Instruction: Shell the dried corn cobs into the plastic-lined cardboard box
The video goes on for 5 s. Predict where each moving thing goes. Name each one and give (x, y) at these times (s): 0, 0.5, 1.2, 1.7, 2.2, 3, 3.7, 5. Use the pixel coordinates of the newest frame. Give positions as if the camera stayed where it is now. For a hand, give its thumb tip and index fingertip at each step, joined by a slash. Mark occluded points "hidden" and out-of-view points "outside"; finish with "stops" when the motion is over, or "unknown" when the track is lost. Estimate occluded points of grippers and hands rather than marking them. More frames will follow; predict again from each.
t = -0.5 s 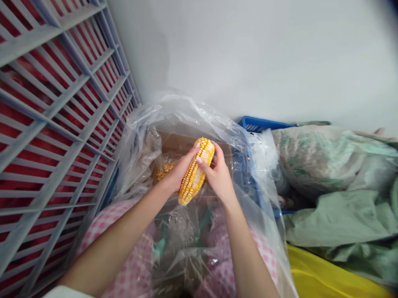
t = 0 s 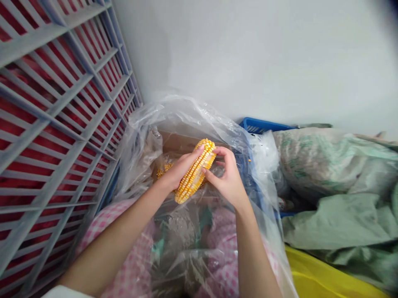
dried yellow corn cob: (195, 171) (197, 172) (191, 161) (188, 158) (191, 162) (205, 172) (207, 183) (198, 169)
left hand: (203, 147)/(211, 154) (207, 151)/(214, 158) (188, 136)/(201, 143) (182, 132)/(196, 137) (193, 137)/(203, 146) (209, 157)/(208, 163) (207, 163)/(212, 169) (196, 150)/(201, 157)
right hand: (206, 170)/(212, 152) (209, 169)/(209, 165) (193, 180)/(196, 155) (196, 180)/(191, 170) (200, 180)/(197, 173) (238, 153)/(212, 154) (228, 153)/(215, 168) (214, 158)/(201, 163)

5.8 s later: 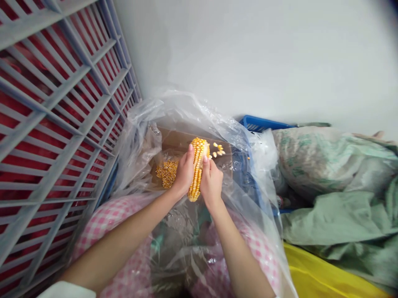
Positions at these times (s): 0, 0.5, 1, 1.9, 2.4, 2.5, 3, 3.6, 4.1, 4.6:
dried yellow corn cob: (198, 168) (194, 163) (193, 164) (195, 166) (193, 162) (193, 162) (195, 146) (192, 153) (192, 160) (190, 157)
left hand: (191, 147)/(202, 154) (188, 145)/(196, 155) (183, 140)/(199, 147) (188, 143)/(199, 150) (182, 139)/(197, 145) (181, 138)/(196, 145) (193, 140)/(193, 136) (187, 132)/(194, 143) (195, 137)/(200, 150) (190, 134)/(198, 144)
right hand: (207, 159)/(200, 169) (203, 156)/(196, 166) (226, 150)/(204, 161) (202, 156)/(196, 166) (216, 151)/(195, 158) (216, 150)/(199, 154) (219, 153)/(201, 153) (196, 165)/(193, 157) (197, 166)/(196, 164) (205, 161)/(207, 150)

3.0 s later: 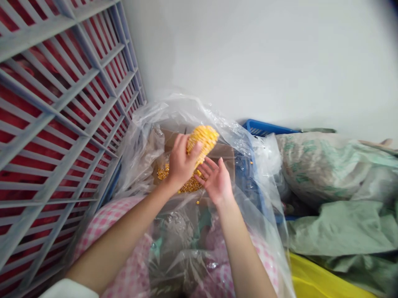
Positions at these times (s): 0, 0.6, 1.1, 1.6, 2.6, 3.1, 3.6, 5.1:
dried yellow corn cob: (199, 150) (196, 156) (196, 163) (193, 160) (211, 168) (208, 178) (209, 174) (207, 181)
left hand: (198, 143)/(198, 139) (191, 135)/(198, 146) (199, 141)/(203, 153) (194, 137)/(202, 147) (216, 166)/(207, 166) (209, 161)/(207, 172) (214, 167)/(207, 173) (214, 160)/(212, 173)
right hand: (223, 157)/(204, 156) (199, 169)/(196, 160) (201, 169)/(200, 168) (209, 165)/(211, 154) (236, 158)/(216, 162) (230, 155)/(215, 169) unknown

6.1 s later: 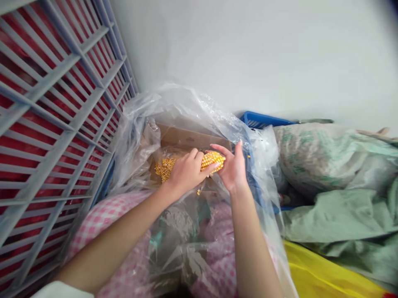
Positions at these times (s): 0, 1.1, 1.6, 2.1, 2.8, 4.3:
dried yellow corn cob: (208, 165) (201, 167) (199, 161) (193, 157) (192, 156) (189, 151)
left hand: (215, 163)/(205, 164) (200, 152)/(202, 161) (195, 148)/(196, 157) (185, 141)/(191, 148) (183, 141)/(189, 148) (173, 135)/(180, 136)
right hand: (239, 143)/(211, 149) (230, 145)/(208, 153) (211, 148)/(198, 157) (207, 147)/(194, 153) (201, 147)/(192, 157) (198, 154)/(189, 167)

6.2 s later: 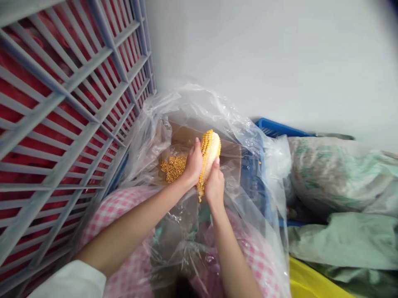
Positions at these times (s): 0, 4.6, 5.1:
dried yellow corn cob: (208, 159) (191, 145) (197, 143)
left hand: (199, 137)/(208, 141) (173, 126)/(184, 136) (179, 127)/(190, 135)
right hand: (218, 159)/(202, 166) (206, 167)/(196, 164) (198, 170)/(196, 166)

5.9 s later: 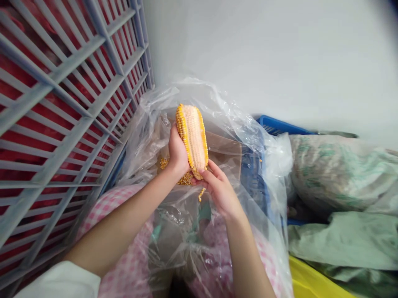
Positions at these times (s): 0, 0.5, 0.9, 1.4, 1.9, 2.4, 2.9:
dried yellow corn cob: (193, 141) (192, 139) (191, 139) (193, 142) (201, 150) (205, 158) (204, 155)
left hand: (178, 123)/(190, 129) (174, 119)/(190, 125) (170, 117)/(190, 120) (176, 119)/(192, 124) unknown
right hand: (200, 168)/(196, 158) (200, 168)/(196, 158) (199, 172)/(198, 153) (196, 172)/(195, 159) (190, 178)/(188, 172) (194, 186)/(186, 182) (195, 182)/(188, 179)

